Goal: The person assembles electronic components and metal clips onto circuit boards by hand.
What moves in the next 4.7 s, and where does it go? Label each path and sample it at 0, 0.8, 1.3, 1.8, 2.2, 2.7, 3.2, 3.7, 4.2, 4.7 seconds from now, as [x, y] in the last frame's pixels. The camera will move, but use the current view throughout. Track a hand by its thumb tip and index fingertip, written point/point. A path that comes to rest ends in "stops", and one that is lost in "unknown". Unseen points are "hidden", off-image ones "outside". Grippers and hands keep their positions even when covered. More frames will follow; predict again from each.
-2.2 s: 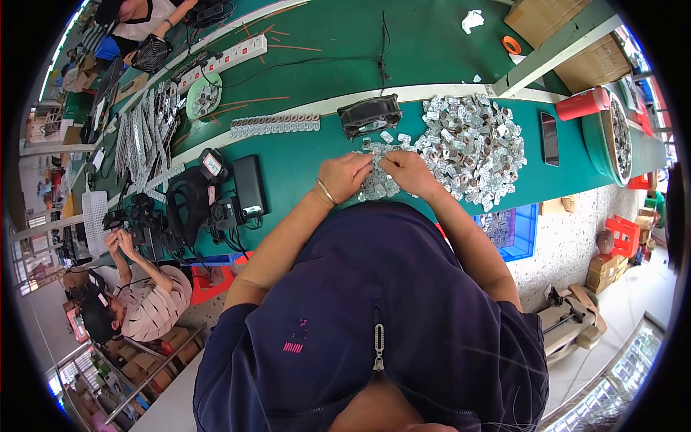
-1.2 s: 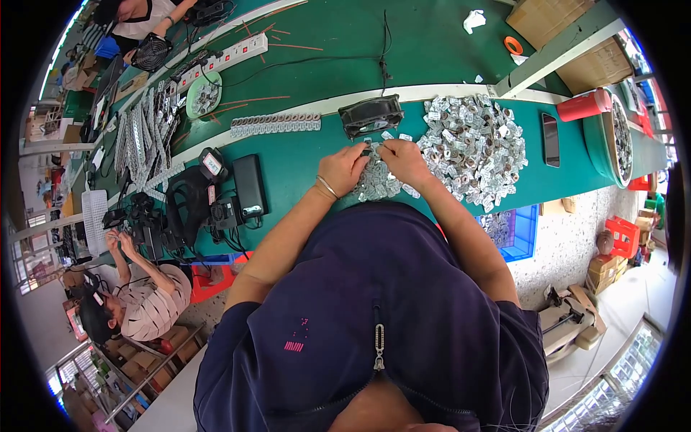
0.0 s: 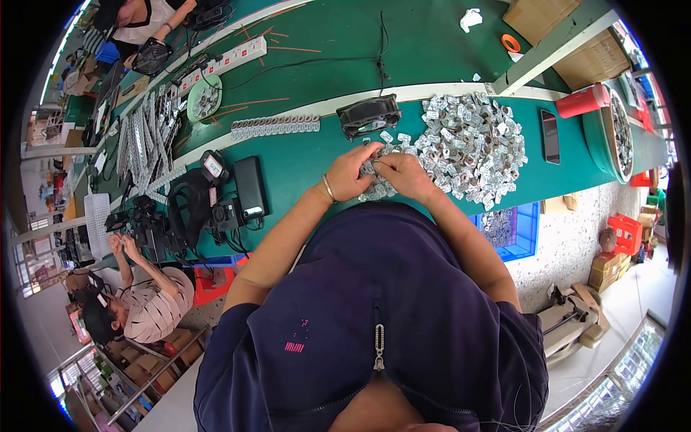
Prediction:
short silver circuit board strip: [368, 166] [370, 169] [357, 166] [368, 157] [360, 151] [367, 156] [368, 165] [367, 166] [372, 169] [361, 167]
left hand: [373, 179]/[382, 144] [370, 180]/[365, 187] [362, 168]/[362, 171] [363, 165]/[363, 155] [358, 156]/[356, 148] [367, 163]/[364, 155] [371, 175]/[383, 143] [373, 178]/[381, 141] [370, 174]/[365, 186] [359, 162]/[366, 164]
right hand: [377, 167]/[383, 172] [376, 171]/[386, 179] [377, 162]/[385, 174] [375, 158]/[386, 167] [369, 152]/[376, 157] [376, 154]/[382, 163] [379, 167]/[382, 171] [374, 170]/[381, 174] [378, 169]/[385, 180] [381, 159]/[391, 169]

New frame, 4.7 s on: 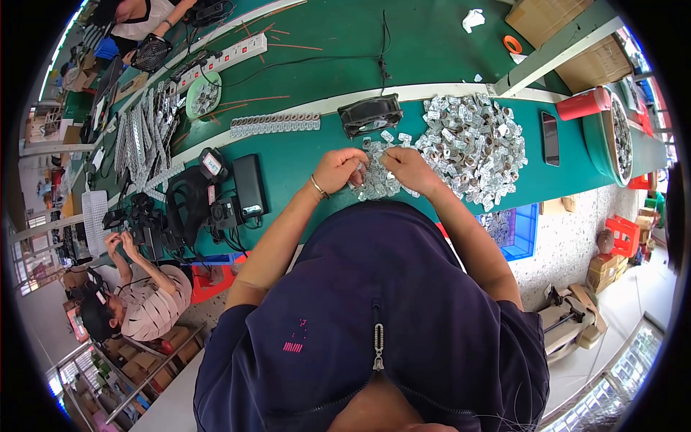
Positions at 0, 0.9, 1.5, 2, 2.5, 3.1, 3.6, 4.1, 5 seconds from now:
short silver circuit board strip: [362, 166] [362, 148] [375, 161] [372, 158] [366, 166] [367, 165] [370, 156] [363, 151] hidden
left hand: [361, 161]/[367, 163] [361, 153]/[359, 144] [378, 167]/[376, 157] [367, 162]/[376, 148] [358, 173]/[384, 143] [360, 172]/[380, 145] [364, 164]/[367, 150] [357, 158]/[359, 146] [380, 170]/[378, 164]
right hand: [383, 159]/[392, 169] [375, 150]/[381, 156] [386, 165]/[393, 172] [380, 164]/[384, 169] [376, 166]/[379, 173] [373, 167]/[376, 175] [376, 157]/[381, 164] [370, 152]/[374, 158] [413, 152]/[409, 154]

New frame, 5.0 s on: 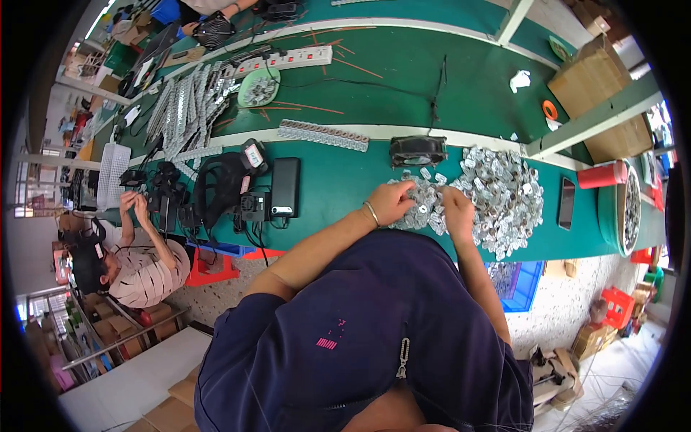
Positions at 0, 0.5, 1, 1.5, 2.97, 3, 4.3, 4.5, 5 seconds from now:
long silver circuit board strip: [324, 133] [324, 131] [322, 137] [335, 141] [374, 207] [374, 207] [375, 195] [361, 206] [362, 206]
left hand: [412, 201]/[411, 196] [347, 140]/[351, 129] [343, 142]/[350, 135] [335, 149]/[347, 136] [385, 217]/[383, 206] [385, 217]/[382, 206] [383, 200]/[384, 194] [385, 192]/[389, 195] [384, 181]/[397, 177]
right hand: [445, 191]/[440, 192] [470, 214]/[464, 215] [464, 218]/[460, 223] [421, 186]/[421, 187] [431, 169]/[424, 170] [431, 170]/[424, 170] [410, 193]/[410, 202] [413, 196]/[412, 203] [423, 202]/[414, 206]

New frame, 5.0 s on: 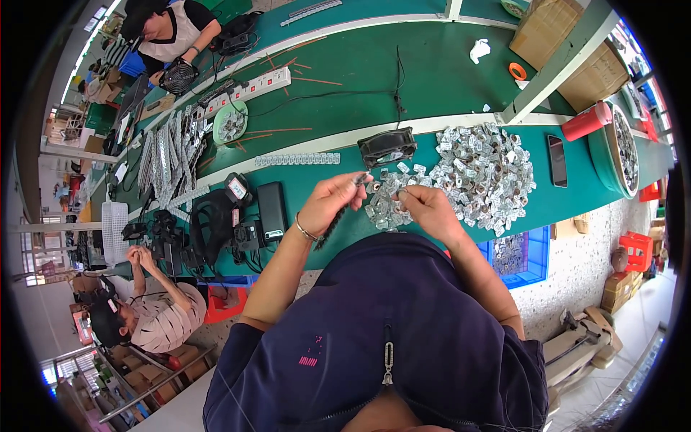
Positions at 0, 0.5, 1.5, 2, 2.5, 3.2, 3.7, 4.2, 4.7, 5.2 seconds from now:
long silver circuit board strip: [339, 214] [319, 197] [352, 229] [355, 233] [328, 223] [329, 214] [333, 217] [339, 220] [333, 217] [332, 220]
left hand: [356, 184]/[369, 178] [381, 206]/[384, 183] [388, 216]/[382, 222] [391, 215]/[388, 221] [383, 203]/[385, 187] [382, 194]/[386, 185] [391, 192]/[391, 179] [398, 200]/[399, 187] [396, 216]/[407, 178] [395, 223]/[408, 190]
right hand: [402, 196]/[395, 202] [396, 194]/[400, 210] [392, 210]/[402, 221] [403, 204]/[405, 219] [394, 197]/[400, 209] [396, 191]/[401, 199] [400, 184]/[401, 196] [412, 195]/[413, 202] [399, 200]/[402, 206] [392, 208]/[399, 212]

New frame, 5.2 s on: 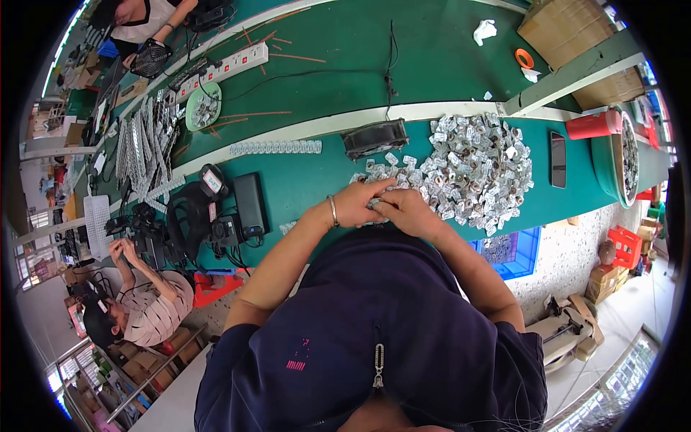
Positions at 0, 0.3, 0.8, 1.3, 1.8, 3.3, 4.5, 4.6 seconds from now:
long silver circuit board strip: [313, 218] [335, 217] [309, 214] [312, 209] [311, 206] [334, 213] [337, 222] [338, 224]
left hand: [381, 222]/[396, 184] [373, 208]/[374, 207] [370, 191]/[371, 177] [371, 192]/[372, 180] [370, 184]/[370, 172] [389, 207]/[395, 174] [371, 203]/[367, 213] [370, 203]/[370, 212]
right hand: [378, 207]/[385, 210] [386, 195]/[394, 202] [387, 191]/[394, 202] [384, 187]/[392, 193] [384, 179]/[390, 184] [389, 196]/[395, 201] [378, 193]/[384, 206] [378, 194]/[384, 207]

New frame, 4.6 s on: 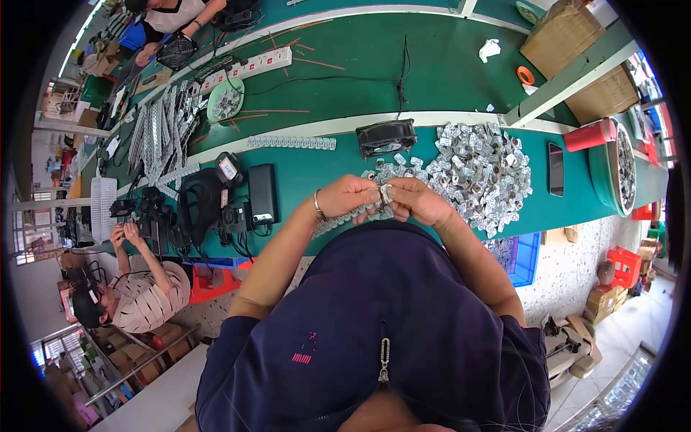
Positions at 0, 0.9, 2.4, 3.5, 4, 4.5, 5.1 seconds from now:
long silver circuit board strip: [348, 216] [318, 204] [329, 206] [348, 217] [324, 207] stops
left hand: [380, 198]/[378, 207] [375, 187]/[377, 176] [394, 206]/[399, 172] [379, 205]/[379, 211] [378, 190]/[380, 176] stops
right hand: [388, 190]/[392, 203] [387, 182]/[391, 191] [397, 193]/[398, 196] [388, 194]/[395, 206] [389, 185]/[394, 189] stops

